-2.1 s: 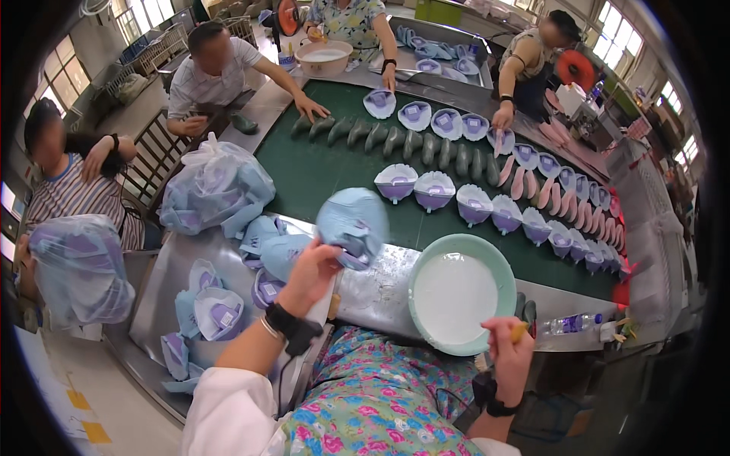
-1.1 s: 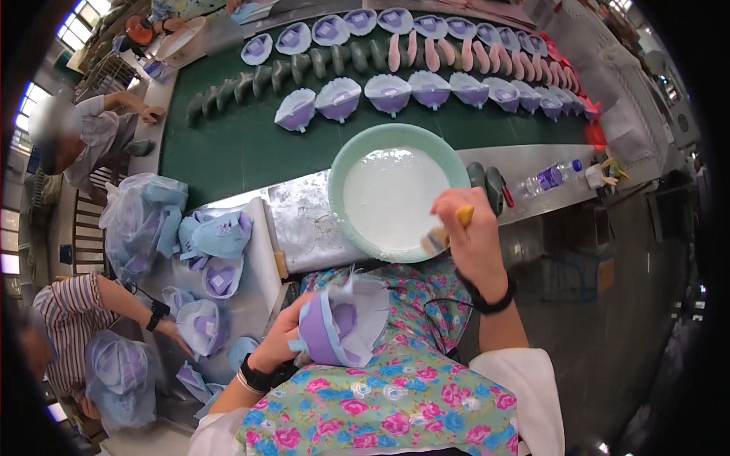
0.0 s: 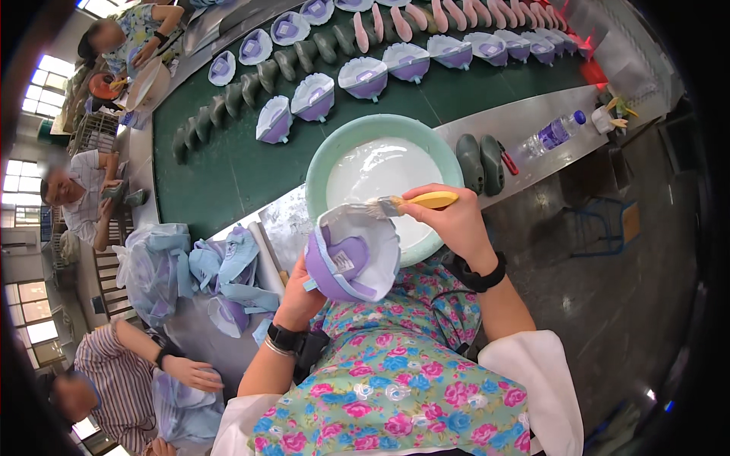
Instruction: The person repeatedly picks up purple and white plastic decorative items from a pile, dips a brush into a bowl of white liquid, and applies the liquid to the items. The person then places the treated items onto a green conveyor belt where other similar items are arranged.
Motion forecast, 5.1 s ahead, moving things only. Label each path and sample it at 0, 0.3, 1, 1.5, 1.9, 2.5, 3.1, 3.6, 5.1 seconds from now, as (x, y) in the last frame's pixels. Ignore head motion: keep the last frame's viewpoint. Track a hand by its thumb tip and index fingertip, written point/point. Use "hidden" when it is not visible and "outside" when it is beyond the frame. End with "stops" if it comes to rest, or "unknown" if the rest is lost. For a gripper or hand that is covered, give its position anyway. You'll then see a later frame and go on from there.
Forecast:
yellow-handled brush: (411, 203) (407, 240) (354, 265) (420, 245) (407, 227) (393, 225) (306, 242) (304, 301) (345, 263)
purple and blue shoe upper: (352, 253) (329, 233) (333, 283) (310, 254) (232, 153) (238, 154) stops
purple and blue shoe upper: hidden hidden hidden hidden hidden (224, 253) (317, 226) (301, 269) (297, 263)
left hand: (323, 265)/(321, 238) (309, 254)/(298, 228) (320, 262)/(345, 248) (286, 246)/(300, 238) (239, 169)/(236, 163) (229, 267)/(218, 241) (257, 264)/(221, 235) (286, 302)/(252, 250) (274, 280)/(269, 256)
right hand: (405, 209)/(408, 200) (396, 233)/(405, 243) (356, 270)/(351, 254) (414, 235)/(423, 243) (405, 215)/(414, 220) (385, 199)/(390, 223) (276, 267)/(286, 254) (299, 322)/(305, 303) (334, 261)/(347, 264)

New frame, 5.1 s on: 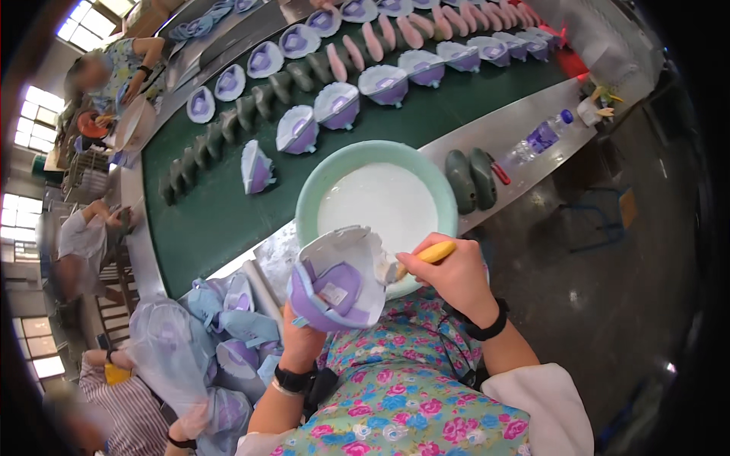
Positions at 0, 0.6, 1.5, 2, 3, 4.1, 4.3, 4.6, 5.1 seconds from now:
yellow-handled brush: (415, 261) (429, 233) (425, 239) (423, 228) (308, 336) (335, 247) (351, 203) (380, 158) (425, 141)
purple and blue shoe upper: (336, 279) (331, 286) (229, 215) (240, 185) stops
purple and blue shoe upper: hidden hidden hidden (210, 300) (227, 364) (307, 197) (310, 185) (307, 158) (347, 161)
purple and blue shoe upper: hidden hidden hidden hidden (152, 330) (145, 321) (189, 343) stops
left hand: (318, 298)/(309, 272) (292, 287)/(311, 273) (229, 230)/(223, 222) (213, 296)/(191, 283) (211, 379)/(204, 374) (171, 321)/(159, 325) (238, 350)/(232, 343) (186, 367)/(183, 362) (295, 426)/(292, 423)
right hand: (403, 260)/(415, 263) (420, 239)/(422, 233) (424, 222)/(436, 230) (406, 198)/(416, 209) (303, 351)/(271, 326) (330, 274)/(325, 257) (350, 255)/(358, 238) (363, 211)/(362, 185) (409, 196)/(383, 165)

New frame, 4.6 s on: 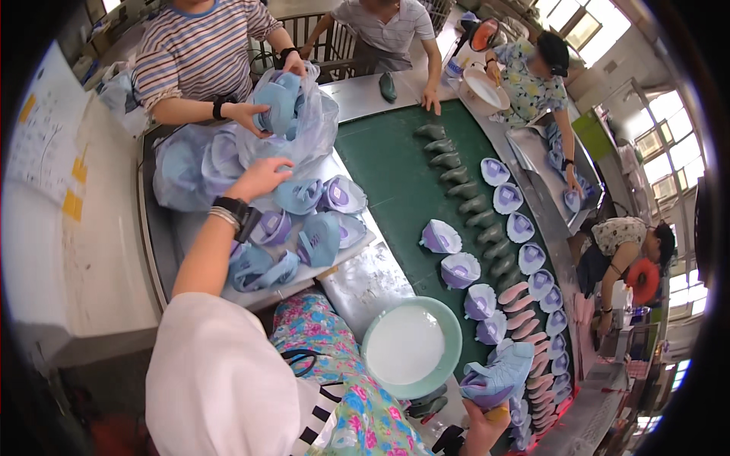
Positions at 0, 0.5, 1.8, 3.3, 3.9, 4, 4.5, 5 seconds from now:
yellow-handled brush: (496, 413) (493, 420) (471, 387) (459, 359) (412, 371) (407, 359) (406, 358) (430, 363)
purple and blue shoe upper: (497, 375) (490, 386) (473, 357) (464, 327) (326, 333) (326, 326) (366, 309) (390, 325)
left hand: (288, 179)/(290, 170) (249, 323)/(251, 319) (339, 52)/(349, 38) (430, 335)/(470, 310) (313, 326)/(338, 334) (310, 317)/(340, 324) (363, 291)/(369, 294) (391, 310)/(398, 311)
right hand: (470, 404)/(482, 402) (466, 415)/(483, 402) (441, 371)/(461, 365) (431, 358)/(455, 345) (414, 367)/(411, 370) (406, 357)/(408, 358) (403, 356)/(406, 356) (428, 364)/(429, 363)

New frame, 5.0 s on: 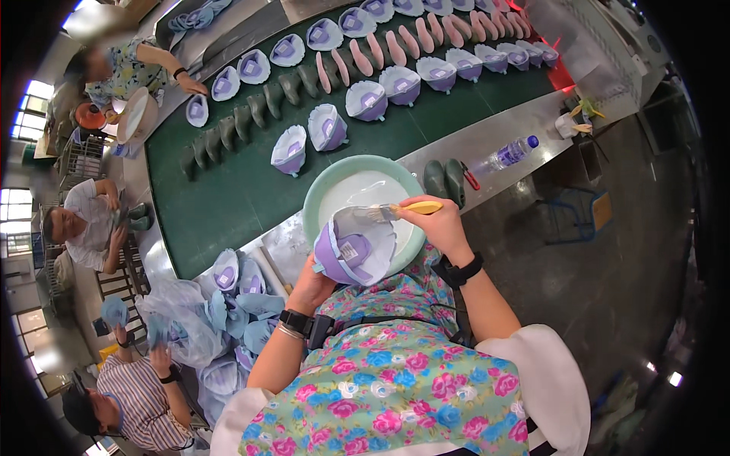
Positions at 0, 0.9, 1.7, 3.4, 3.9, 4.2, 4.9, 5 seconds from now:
yellow-handled brush: (399, 210) (336, 260) (413, 226) (316, 308) (364, 236) (366, 233) (359, 240) (350, 254)
purple and blue shoe upper: (355, 246) (335, 268) (252, 186) (261, 170) stops
purple and blue shoe upper: (226, 270) (226, 270) (226, 270) (283, 286) (308, 329) (299, 288) (307, 266) (299, 263)
left hand: (331, 253)/(337, 237) (312, 257)/(330, 266) (261, 200)/(248, 197) (300, 312)/(287, 280) (303, 337)/(305, 315) (286, 300)/(283, 278) (294, 280)/(287, 249) (290, 279)/(278, 248)
right hand: (399, 215)/(401, 209) (340, 268)/(334, 256) (406, 220)/(411, 222) (311, 314)/(303, 298) (360, 239)/(363, 233) (365, 236)/(365, 229) (349, 242)/(356, 239) (342, 253)/(353, 253)

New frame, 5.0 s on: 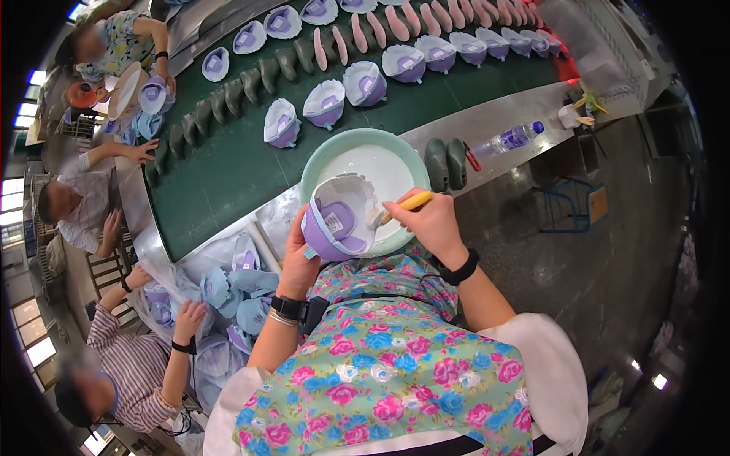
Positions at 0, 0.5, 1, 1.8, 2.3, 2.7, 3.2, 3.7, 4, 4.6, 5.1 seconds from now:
yellow-handled brush: (398, 209) (407, 191) (355, 201) (385, 204) (344, 206) (300, 247) (312, 272) (394, 203) (367, 209) (334, 214) (321, 261)
purple and blue shoe upper: (339, 218) (319, 219) (341, 256) (251, 153) stops
purple and blue shoe upper: (245, 254) (245, 254) (245, 254) (245, 254) (240, 257) (251, 217) (250, 260) (273, 333) (282, 273) (302, 252) (270, 244)
left hand: (322, 238)/(307, 202) (288, 224)/(291, 213) (328, 239)/(342, 237) (272, 192)/(262, 190) (239, 258)/(237, 256) (269, 220)/(260, 203) (286, 267)/(253, 222) (286, 339)/(293, 310) (274, 283)/(277, 262) (288, 260)/(289, 235) (268, 258)/(258, 227)
right hand: (391, 207)/(400, 208) (395, 195)/(402, 188) (347, 210)/(354, 205) (380, 197)/(388, 202) (327, 197)/(331, 205) (297, 248)/(285, 232) (307, 285)/(299, 269) (385, 195)/(393, 202) (365, 211)/(367, 206) (333, 226)/(333, 214) (308, 255)/(322, 258)

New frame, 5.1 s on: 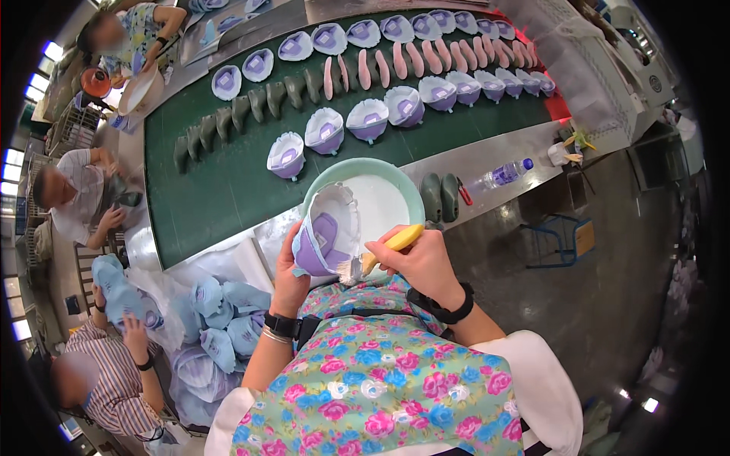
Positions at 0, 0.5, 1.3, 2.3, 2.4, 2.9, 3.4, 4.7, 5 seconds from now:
yellow-handled brush: (382, 251) (335, 245) (425, 209) (377, 212) (376, 215) (308, 283) (301, 277) (355, 226) (348, 224)
purple and blue shoe upper: (327, 231) (318, 267) (238, 179) (252, 160) stops
purple and blue shoe upper: hidden hidden hidden (181, 280) (161, 263) (267, 254) (274, 235) (298, 270) (308, 262)
left hand: (311, 252)/(300, 221) (302, 254)/(320, 250) (245, 191)/(239, 186) (182, 285)/(175, 281) (165, 274)/(159, 269) (246, 235)/(259, 226) (288, 266)/(271, 227) (276, 278)/(286, 267) (282, 269)/(288, 252)
right hand: (373, 242)/(380, 250) (347, 249)/(343, 236) (425, 191)/(430, 202) (362, 199)/(366, 215) (360, 204)/(364, 220) (313, 278)/(297, 269) (298, 303)/(279, 269) (353, 235)/(354, 225) (343, 231)/(346, 223)

